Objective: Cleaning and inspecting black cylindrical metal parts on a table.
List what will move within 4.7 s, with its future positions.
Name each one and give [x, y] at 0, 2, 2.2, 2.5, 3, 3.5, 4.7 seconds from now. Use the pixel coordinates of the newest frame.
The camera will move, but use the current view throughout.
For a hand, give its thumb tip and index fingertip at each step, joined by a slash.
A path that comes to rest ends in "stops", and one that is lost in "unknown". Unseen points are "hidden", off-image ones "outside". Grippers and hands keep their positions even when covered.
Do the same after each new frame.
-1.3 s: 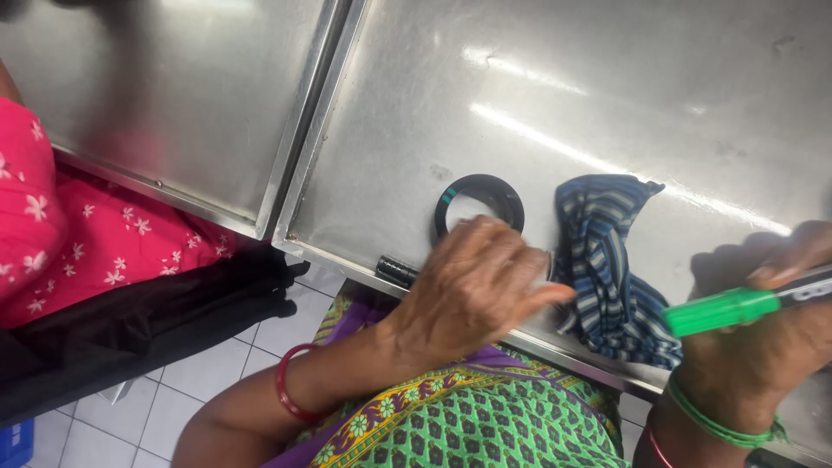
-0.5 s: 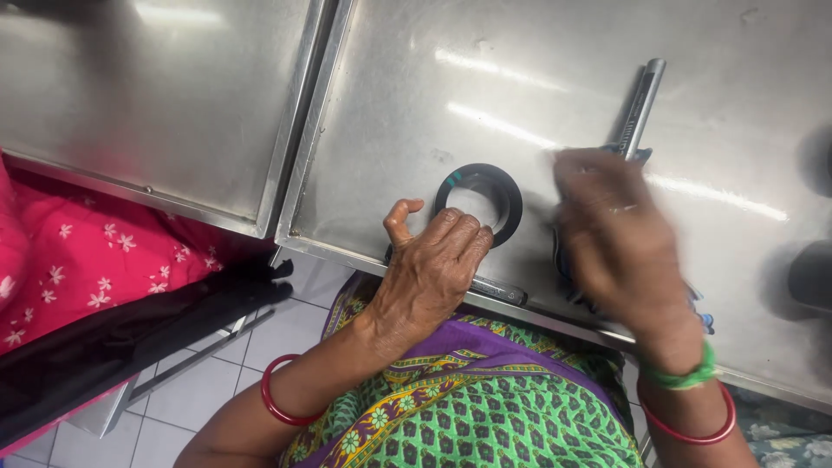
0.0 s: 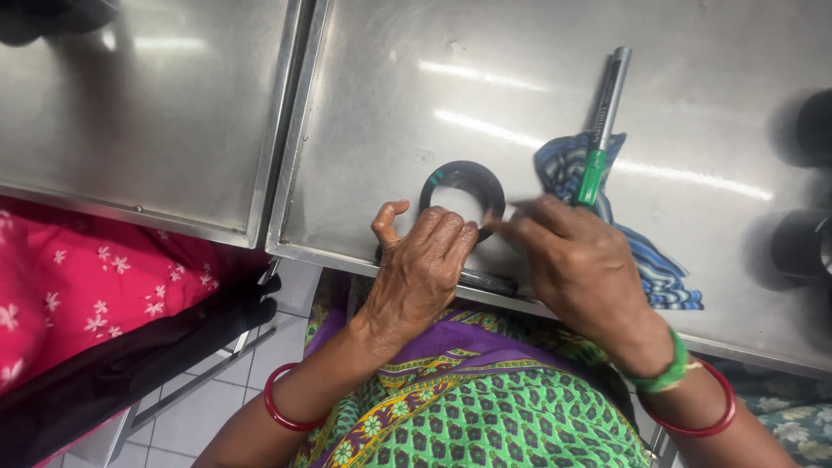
green-capped marker: [603, 127] [603, 127] [603, 127] [603, 127] [500, 67] [282, 76] [292, 105]
blue striped cloth: [605, 214] [605, 214] [605, 214] [605, 214] [565, 198] [567, 179] outside
black metal cylinder with green mark: [462, 200] [170, 61] outside outside outside outside hidden
left hand: [452, 244]/[472, 228] [219, 82]/[208, 79] [199, 35]/[182, 11] [539, 109]/[520, 57] [504, 84]/[494, 47] [284, 96]/[267, 66] outside

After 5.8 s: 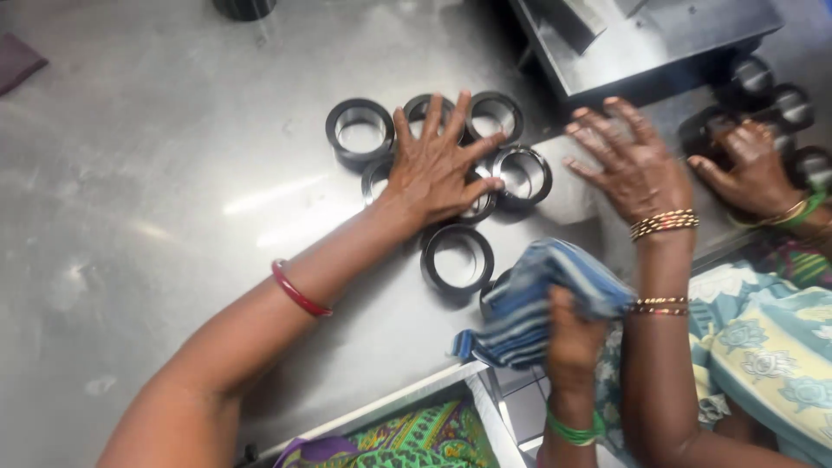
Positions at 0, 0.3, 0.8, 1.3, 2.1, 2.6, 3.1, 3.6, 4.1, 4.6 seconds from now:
blue striped cloth: [546, 299] [536, 243] [502, 249] [390, 179] [308, 343] [411, 269] [395, 323] [269, 352] [263, 438] [274, 445]
black metal cylinder: [360, 130] [360, 130] [291, 180] [245, 271] [245, 271] [227, 274] [181, 355] [184, 442] [144, 422] outside
black metal cylinder: [383, 182] [392, 188] [330, 227] [250, 359] stops
black metal cylinder: [456, 259] [456, 259] [403, 314] [359, 371] stops
black metal cylinder: [429, 120] [430, 124] [359, 139] [276, 231] stops
black metal cylinder: [471, 195] [475, 195] [428, 224] [356, 281] stops
black metal cylinder: [521, 175] [521, 175] [483, 197] [454, 220] [402, 261] stops
black metal cylinder: [494, 120] [494, 120] [426, 159] [395, 178] [338, 213] stops
left hand: [501, 176]/[499, 122] [503, 177]/[489, 142] [410, 215]/[412, 168] [153, 281]/[150, 249] [98, 328]/[99, 316] [237, 312]/[238, 303] [200, 339]/[200, 328] [108, 396]/[153, 404] [83, 402]/[138, 396] outside/[185, 460]
right hand: [605, 162]/[565, 144] [569, 159]/[563, 132] [429, 263]/[476, 259] [341, 235]/[363, 215] [308, 415]/[301, 407] [409, 328]/[378, 320] [378, 354]/[368, 338] [241, 313]/[251, 312] [226, 465]/[222, 451] [243, 416]/[249, 417]

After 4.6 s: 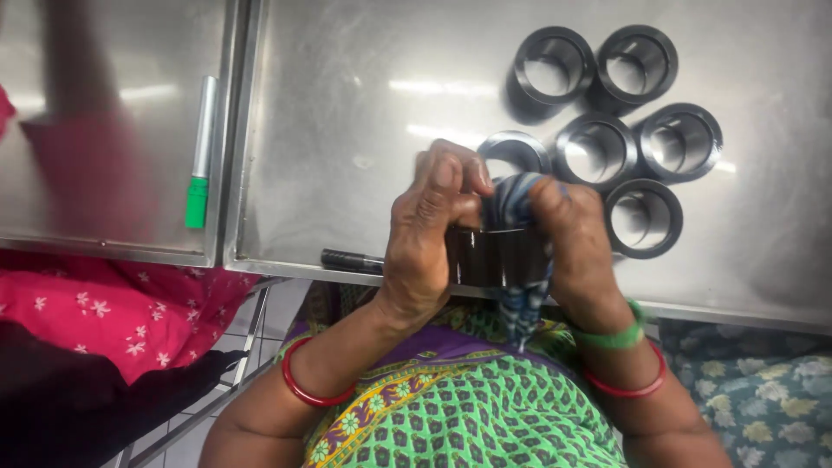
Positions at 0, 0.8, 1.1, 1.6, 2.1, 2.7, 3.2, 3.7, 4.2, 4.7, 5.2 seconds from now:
blue striped cloth: [523, 234] [531, 218] [575, 206] [521, 158] [579, 295] [519, 217] [485, 256] [464, 217] [696, 276] [635, 243] [611, 252]
black metal cylinder: [497, 256] [480, 197] [339, 161] [159, 71] [170, 81] stops
black metal cylinder: [512, 156] [512, 156] [512, 156] [512, 156] [514, 168] [494, 223] [454, 267] [405, 219] [119, 147] hidden hidden
left hand: [447, 165]/[477, 198] [424, 146]/[470, 144] [355, 131]/[350, 117] [202, 69]/[153, 42] [510, 214]/[514, 198] [451, 199]/[471, 182] [435, 187]/[454, 190] [361, 183]/[410, 179] [187, 135]/[102, 123] [276, 158]/[230, 129] [517, 220]/[545, 198]
right hand: [528, 186]/[505, 204] [515, 184]/[506, 185] [576, 164]/[583, 173] [697, 101]/[679, 92] [700, 98]/[681, 86] [524, 179]/[512, 168] [451, 215]/[444, 179] [450, 201]/[454, 205] [686, 281]/[692, 258] [585, 276]/[594, 250] [537, 297]/[552, 270]

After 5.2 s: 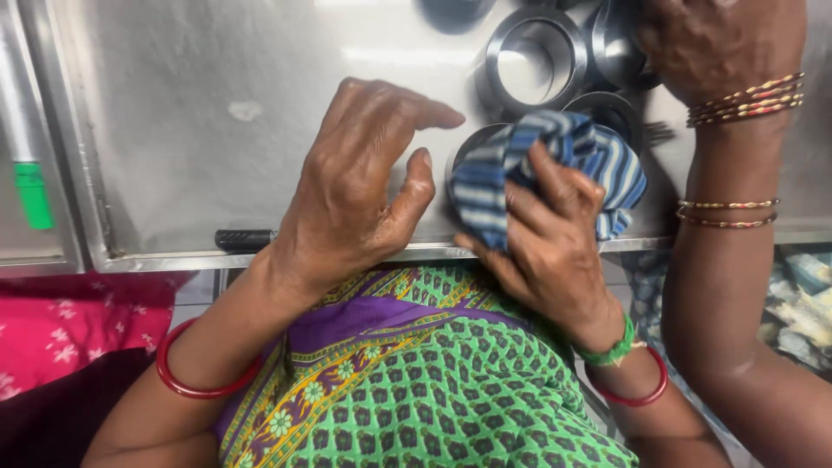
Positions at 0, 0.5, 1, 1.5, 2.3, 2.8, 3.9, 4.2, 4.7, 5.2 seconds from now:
blue striped cloth: [546, 175] [636, 142] [475, 97] [476, 163] [665, 181] [567, 220] [401, 255] [418, 251] [524, 194] [624, 196]
black metal cylinder: [478, 156] [466, 139] [421, 119] [422, 184] [183, 13] outside hidden hidden hidden hidden
black metal cylinder: [455, 9] [455, 9] [455, 9] [455, 9] [455, 9] outside [355, 220] [375, 201] [368, 197] [227, 5]
left hand: [417, 154]/[444, 120] [483, 199]/[472, 180] [335, 129]/[353, 80] [272, 87]/[342, 118] [268, 54]/[216, 56] [450, 42]/[445, 8] [263, 134]/[337, 144] [268, 108]/[350, 128] [248, 58]/[416, 112] [302, 42]/outside
right hand: [466, 238]/[480, 205] [717, 102]/[663, 122] outside outside [611, 24]/outside [542, 202]/[548, 181] [387, 115]/[390, 172] [515, 79]/[418, 162] [567, 152]/[583, 149] [706, 118]/[677, 133]

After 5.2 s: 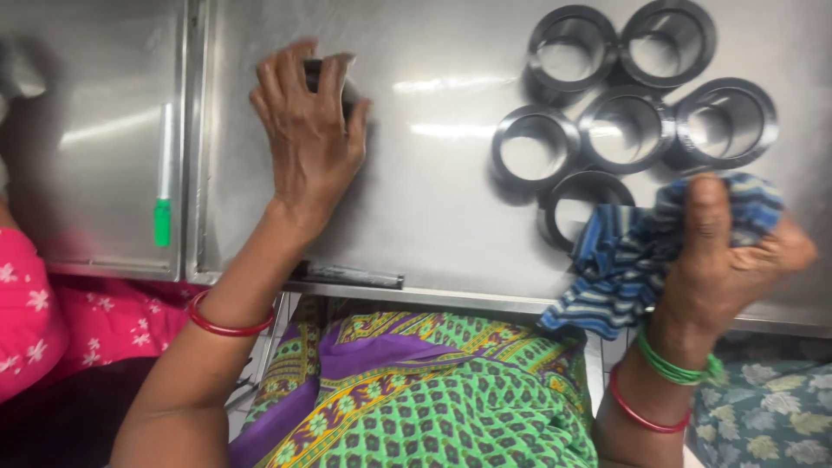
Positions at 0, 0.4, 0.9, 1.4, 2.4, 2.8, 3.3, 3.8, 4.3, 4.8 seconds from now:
blue striped cloth: [643, 250] [643, 253] [491, 140] [472, 199] [695, 200] [608, 221] [668, 272] [542, 168] [466, 211] [529, 172]
black metal cylinder: [331, 88] [291, 48] [291, 48] hidden hidden hidden hidden hidden hidden hidden
black metal cylinder: [534, 146] [534, 131] [446, 212] [390, 243] [339, 101] [301, 26] hidden hidden hidden hidden
black metal cylinder: [585, 208] [585, 208] [585, 208] [585, 208] [585, 208] [585, 208] [581, 188] [494, 218] [406, 243] [382, 161]
left hand: [380, 114]/[351, 73] [533, 190]/[532, 165] [438, 162]/[481, 167] [398, 170]/[421, 174] [363, 122]/[324, 63] [527, 138]/[551, 91] [570, 234]/[577, 221] [483, 176]/[519, 193] [368, 157]/[430, 162] [332, 87]/[378, 119]
right hand: [712, 183]/[694, 196] [689, 191]/[675, 212] [438, 179]/[456, 163] [428, 179]/[442, 190] [653, 214]/[667, 208] [553, 266]/[586, 261] [682, 219]/[671, 222] [527, 179]/[534, 150] [486, 150]/[443, 194] [497, 131]/[503, 139]

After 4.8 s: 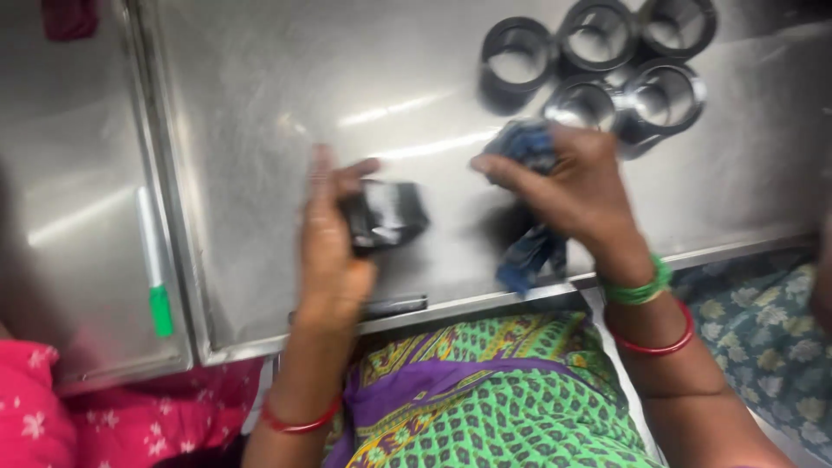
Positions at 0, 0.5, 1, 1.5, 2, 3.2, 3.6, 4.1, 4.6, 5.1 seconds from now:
blue striped cloth: [526, 189] [609, 142] [681, 184] [515, 150] [468, 193] [631, 163] [631, 177] [490, 187] [521, 203] [531, 231]
black metal cylinder: [386, 216] [290, 124] [267, 97] [267, 97] hidden hidden hidden hidden hidden hidden
black metal cylinder: [581, 107] [581, 107] [514, 189] [503, 226] [445, 271] [285, 92] [253, 117] stops
black metal cylinder: [517, 56] [517, 56] [517, 56] [517, 56] [517, 56] [517, 56] [541, 45] [528, 133] [504, 292] [523, 242]
left hand: [318, 157]/[368, 173] [332, 143]/[303, 139] [541, 234]/[527, 214] [464, 183]/[501, 185] [408, 211]/[436, 208] [323, 104]/[288, 92] [548, 110]/[547, 72] [466, 174]/[498, 173] [445, 221]/[471, 220] [460, 166]/[495, 176]
right hand: [486, 159]/[493, 164] [577, 153]/[585, 134] [699, 133]/[701, 123] [534, 134]/[490, 144] [427, 197]/[439, 212] [664, 100]/[651, 123] [634, 138]/[648, 138] [455, 250]/[464, 209] [550, 188]/[505, 189] [604, 114]/[542, 179]

